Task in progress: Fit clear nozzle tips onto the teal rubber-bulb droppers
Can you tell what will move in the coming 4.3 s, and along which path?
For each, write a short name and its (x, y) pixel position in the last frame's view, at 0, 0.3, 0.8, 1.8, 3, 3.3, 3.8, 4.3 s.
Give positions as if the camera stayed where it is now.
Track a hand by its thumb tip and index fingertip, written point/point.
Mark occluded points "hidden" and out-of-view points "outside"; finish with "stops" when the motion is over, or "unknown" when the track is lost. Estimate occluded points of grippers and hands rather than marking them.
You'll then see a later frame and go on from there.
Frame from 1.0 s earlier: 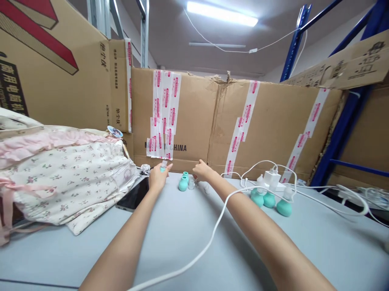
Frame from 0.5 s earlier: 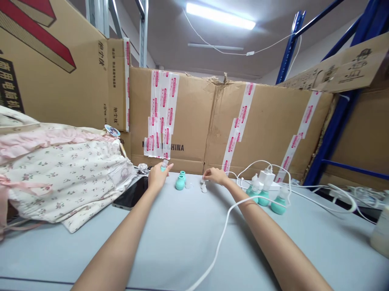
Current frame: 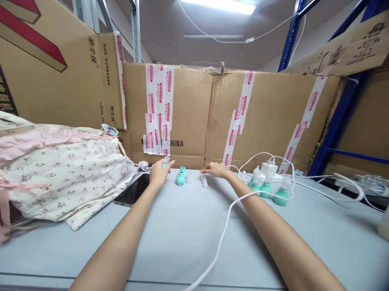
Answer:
right hand: (201, 171)/(204, 173) (194, 177)/(193, 175) (195, 177)/(193, 177) (195, 177)/(193, 177) (195, 174)/(193, 173) (196, 178)/(195, 177) stops

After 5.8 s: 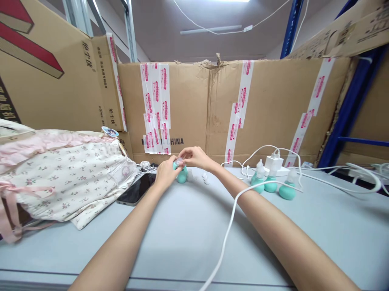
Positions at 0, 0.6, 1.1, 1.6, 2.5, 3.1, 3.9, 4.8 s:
teal rubber-bulb dropper: (175, 166) (183, 168) (185, 171) (184, 171) (185, 174) (184, 173) (182, 169) (175, 167)
clear dropper collar: (180, 162) hidden hidden hidden hidden hidden (188, 164) (180, 161)
left hand: (183, 164)/(179, 161) (191, 166)/(189, 168) (191, 171)/(189, 172) (190, 171)/(189, 172) (190, 175)/(189, 177) (190, 173)/(189, 174) (189, 168)/(186, 171) (183, 164)/(180, 167)
right hand: (180, 164)/(179, 159) (193, 162)/(193, 163) (194, 167)/(194, 168) (192, 166)/(193, 167) (194, 172)/(193, 172) (191, 169)/(192, 169) (197, 157)/(196, 158) (197, 172)/(199, 172)

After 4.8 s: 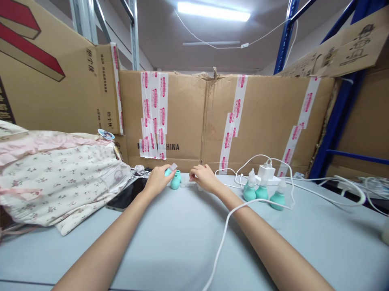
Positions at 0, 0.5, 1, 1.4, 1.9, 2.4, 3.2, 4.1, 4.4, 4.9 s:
teal rubber-bulb dropper: (168, 172) (169, 173) (170, 174) (169, 174) (175, 178) (175, 172) (172, 176) (172, 189) stops
clear dropper collar: (174, 167) (174, 168) (175, 170) (175, 169) (180, 176) (182, 169) (184, 186) stops
left hand: (177, 170)/(173, 172) (177, 171)/(173, 174) (178, 173)/(173, 176) (178, 173)/(174, 175) (179, 180)/(175, 179) (180, 174)/(174, 178) (180, 178)/(177, 176) (177, 192)/(177, 183) (177, 192)/(176, 179) (179, 193)/(175, 176)
right hand: (191, 179)/(192, 179) (193, 185)/(195, 183) (194, 184)/(194, 186) (195, 182)/(195, 185) (179, 176)/(179, 176) (180, 172)/(180, 169) (185, 189)/(184, 181) (184, 189)/(185, 176) (182, 190)/(184, 177) (179, 188)/(181, 177)

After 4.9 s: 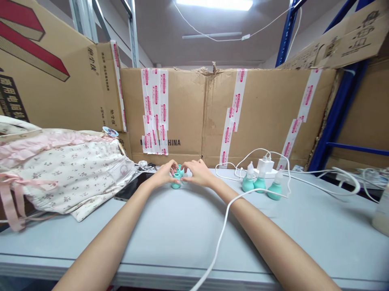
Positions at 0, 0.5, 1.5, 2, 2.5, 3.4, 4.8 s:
teal rubber-bulb dropper: hidden hidden (232, 160) (177, 162) (181, 167) (178, 167) (174, 166)
clear nozzle tip: hidden hidden hidden (183, 157) (188, 160) (188, 164) (184, 165)
left hand: (181, 184)/(178, 169) (179, 171)/(173, 166) (176, 161)/(173, 162) (184, 164)/(181, 160) (185, 167)/(180, 165) (189, 166)/(186, 162) (187, 162)/(181, 169)
right hand: (181, 180)/(183, 170) (201, 158)/(206, 157) (238, 150)/(235, 150) (183, 160)/(181, 154) (188, 160)/(187, 156) (189, 160)/(188, 160) (185, 164)/(186, 163)

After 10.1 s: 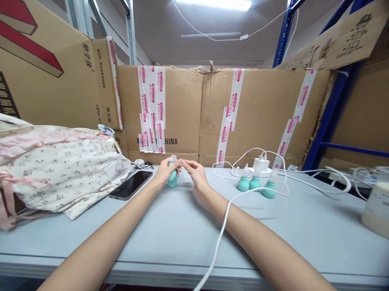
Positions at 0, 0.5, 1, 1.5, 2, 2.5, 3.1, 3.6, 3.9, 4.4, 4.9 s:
teal rubber-bulb dropper: (171, 164) (170, 163) (155, 162) (153, 165) (156, 168) (156, 169) (158, 171) (160, 173) (161, 173) (162, 174) (173, 167)
clear nozzle tip: (181, 162) (180, 161) (164, 159) (162, 163) hidden hidden hidden hidden hidden hidden hidden
left hand: (183, 160)/(180, 166) (181, 159)/(178, 164) (169, 159)/(164, 159) (165, 164)/(161, 164) (166, 169)/(163, 170) (166, 170)/(162, 172) (166, 173)/(163, 174) (167, 177)/(165, 176) (167, 176)/(165, 174) (167, 175)/(166, 173) (183, 171)/(180, 170)
right hand: (183, 162)/(182, 161) (187, 158)/(186, 159) (187, 165)/(186, 164) (190, 175)/(187, 175) (188, 180)/(188, 180) (189, 179)/(187, 178) (189, 180)/(189, 179) (189, 180)/(189, 177) (188, 177)/(189, 174) (189, 175)/(190, 174) (182, 165)/(181, 164)

